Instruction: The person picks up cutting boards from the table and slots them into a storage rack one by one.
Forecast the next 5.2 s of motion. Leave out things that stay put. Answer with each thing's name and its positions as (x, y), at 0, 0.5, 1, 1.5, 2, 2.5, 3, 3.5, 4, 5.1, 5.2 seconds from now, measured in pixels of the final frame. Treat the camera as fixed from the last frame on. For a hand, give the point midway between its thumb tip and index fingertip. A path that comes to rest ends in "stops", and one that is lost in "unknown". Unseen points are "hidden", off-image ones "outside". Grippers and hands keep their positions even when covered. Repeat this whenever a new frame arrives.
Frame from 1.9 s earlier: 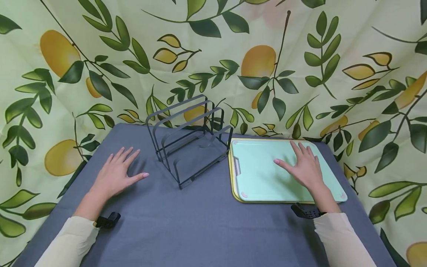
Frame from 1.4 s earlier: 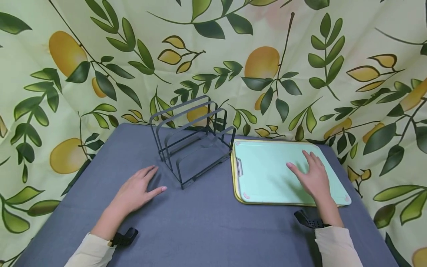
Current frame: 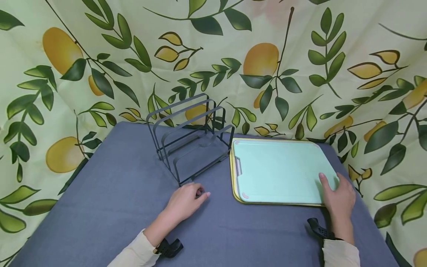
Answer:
left hand: (209, 195) (232, 175) (239, 168) (240, 166) (239, 167) (242, 164) (238, 164) (233, 159) (237, 162) (248, 168) (248, 168)

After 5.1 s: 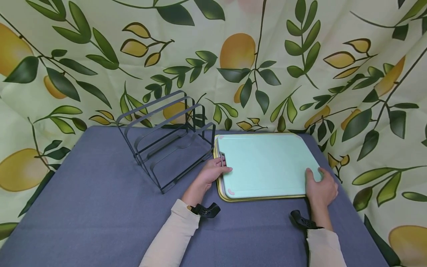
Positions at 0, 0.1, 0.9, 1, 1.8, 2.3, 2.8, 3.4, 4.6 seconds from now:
mint green cutting board: (269, 165) (269, 165) (270, 166) (271, 165) (273, 163) (274, 162) (274, 161) (270, 157) (274, 158)
left hand: (232, 165) (231, 165) (232, 166) (233, 166) (234, 161) (233, 160) (232, 160) (225, 156) (224, 154)
right hand: (321, 170) (321, 170) (324, 169) (325, 169) (327, 166) (334, 164) stops

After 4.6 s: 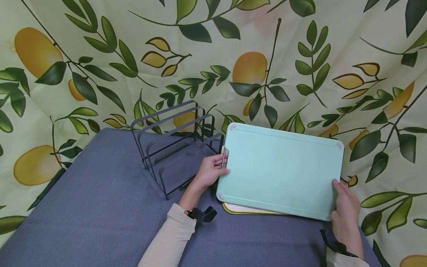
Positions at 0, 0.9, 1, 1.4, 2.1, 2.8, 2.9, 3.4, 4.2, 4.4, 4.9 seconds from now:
mint green cutting board: (281, 171) (282, 166) (282, 166) (282, 165) (280, 165) (277, 167) (276, 166) (277, 166) (279, 163) stops
left hand: (231, 164) (229, 158) (229, 159) (230, 159) (233, 160) (234, 160) (233, 157) (223, 148) (223, 145) stops

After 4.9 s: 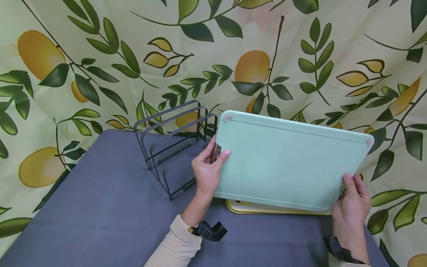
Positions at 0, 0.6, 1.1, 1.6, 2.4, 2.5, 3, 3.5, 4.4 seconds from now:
mint green cutting board: (285, 162) (273, 151) (256, 141) (236, 128) (198, 111) (193, 108) (181, 89) (168, 68) (161, 62)
left hand: (224, 143) (210, 133) (188, 125) (163, 118) (121, 110) (116, 108) (102, 93) (87, 70) (88, 63)
right hand: (353, 172) (343, 160) (326, 143) (312, 121) (274, 95) (269, 90) (256, 68) (245, 46) (237, 39)

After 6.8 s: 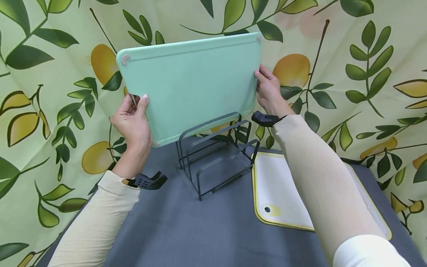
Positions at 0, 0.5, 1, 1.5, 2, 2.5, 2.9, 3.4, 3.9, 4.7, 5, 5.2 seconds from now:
mint green cutting board: (198, 89) (200, 98) (202, 105) (205, 111) (206, 115) (208, 118) (209, 121) (208, 122) stops
left hand: (144, 92) (149, 98) (154, 106) (156, 112) (160, 117) (161, 121) (162, 123) (162, 127) (165, 128) (159, 141) (182, 153) (204, 161)
right hand: (259, 65) (258, 74) (258, 84) (259, 90) (260, 93) (261, 96) (261, 101) (262, 105) (282, 132) (328, 167) (330, 168) (333, 169)

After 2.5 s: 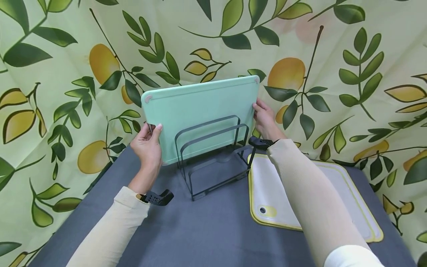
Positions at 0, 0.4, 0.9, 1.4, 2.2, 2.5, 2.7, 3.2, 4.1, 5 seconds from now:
left hand: (159, 121) (160, 123) (159, 127) (163, 128) (157, 141) (179, 152) (201, 161) (234, 174) (257, 187) (257, 190)
right hand: (257, 99) (257, 103) (259, 107) (278, 133) (322, 168) (324, 168) (327, 170) (342, 175) (356, 187) (356, 194)

